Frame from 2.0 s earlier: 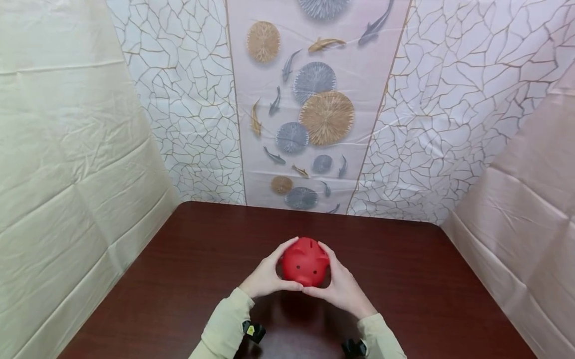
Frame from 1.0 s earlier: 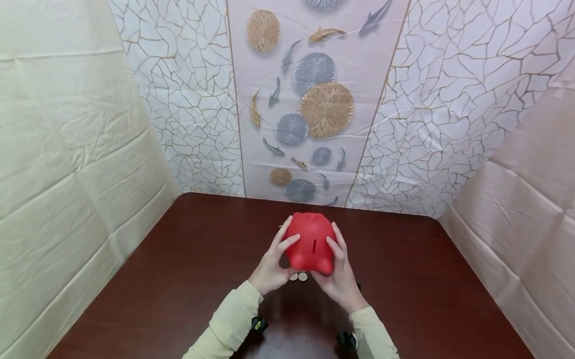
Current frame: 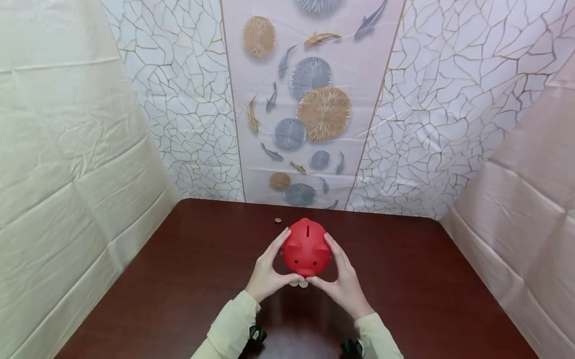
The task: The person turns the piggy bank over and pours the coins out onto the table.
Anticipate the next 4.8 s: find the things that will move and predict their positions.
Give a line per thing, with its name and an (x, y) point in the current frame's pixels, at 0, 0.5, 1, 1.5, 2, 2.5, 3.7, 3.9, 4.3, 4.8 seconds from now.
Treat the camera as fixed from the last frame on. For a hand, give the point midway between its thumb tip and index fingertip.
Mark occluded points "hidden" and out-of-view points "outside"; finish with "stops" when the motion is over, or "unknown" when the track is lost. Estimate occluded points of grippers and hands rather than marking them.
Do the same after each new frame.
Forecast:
red piggy bank: (306, 247) (305, 257) (305, 268) (303, 269) (304, 254) (302, 244) (306, 247) (305, 247) (303, 248) (300, 248)

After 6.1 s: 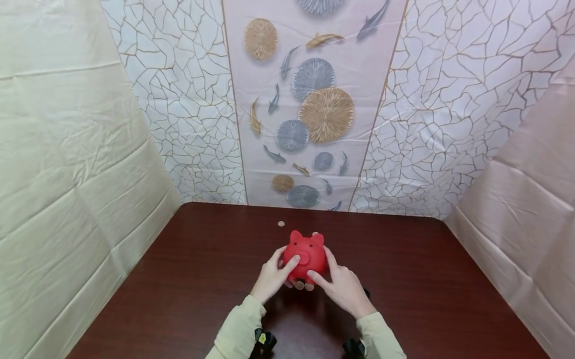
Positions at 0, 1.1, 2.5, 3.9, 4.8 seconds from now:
red piggy bank: (305, 258) (311, 258) (310, 258) (308, 270) (312, 267)
left hand: (301, 251) (309, 264) (307, 263) (305, 259) (313, 271)
right hand: (321, 257) (324, 263) (326, 264) (326, 273) (325, 270)

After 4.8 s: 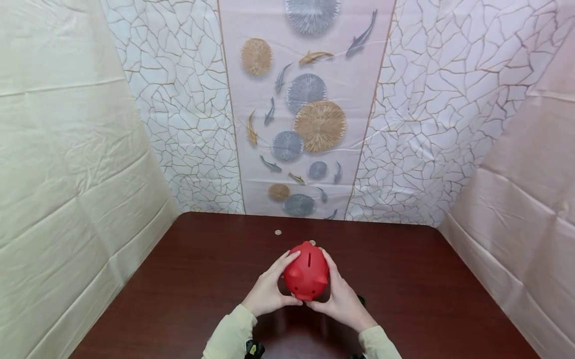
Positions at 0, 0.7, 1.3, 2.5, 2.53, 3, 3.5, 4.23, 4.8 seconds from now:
red piggy bank: (306, 271) (304, 266) (303, 260) (301, 284) (301, 283) (304, 274) (301, 258) (305, 258) (303, 263)
left hand: (307, 275) (303, 273) (300, 267) stops
right hand: (319, 274) (319, 272) (319, 270) (319, 270) (319, 270) (319, 268) (321, 263) (322, 261) (318, 269)

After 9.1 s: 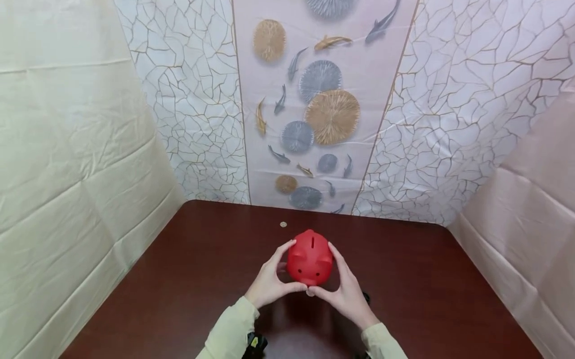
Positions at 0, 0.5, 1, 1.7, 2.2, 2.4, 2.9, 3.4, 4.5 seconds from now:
red piggy bank: (310, 258) (308, 260) (312, 261) (317, 258) (347, 254) (349, 263) (345, 267) (341, 264) (335, 251)
left hand: (306, 264) (304, 262) (308, 266) (315, 262) (343, 254) (349, 262) (345, 266) (341, 261) (332, 253)
right hand: (324, 266) (320, 265) (323, 266) (327, 261) (357, 257) (358, 265) (354, 268) (351, 265) (347, 255)

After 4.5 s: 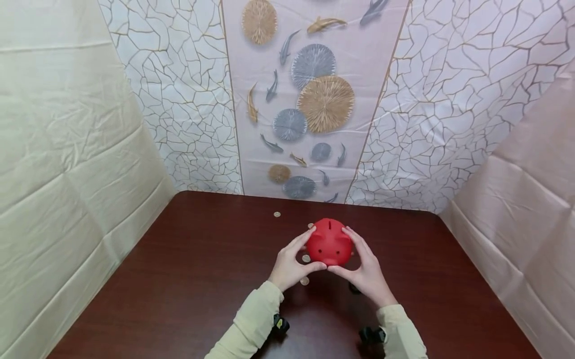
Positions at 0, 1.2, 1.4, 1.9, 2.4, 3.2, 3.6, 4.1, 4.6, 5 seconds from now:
red piggy bank: (329, 242) (320, 249) (319, 240) (319, 242) (314, 245) (310, 251) (306, 267) (305, 268) (307, 246) (306, 245)
left hand: (325, 244) (319, 243) (317, 243) (315, 246) (307, 247) (308, 249) (305, 256) (303, 255) (305, 248) (303, 250)
right hand: (341, 246) (332, 245) (328, 247) (331, 248) (329, 252) (324, 251) (323, 256) (321, 255) stops

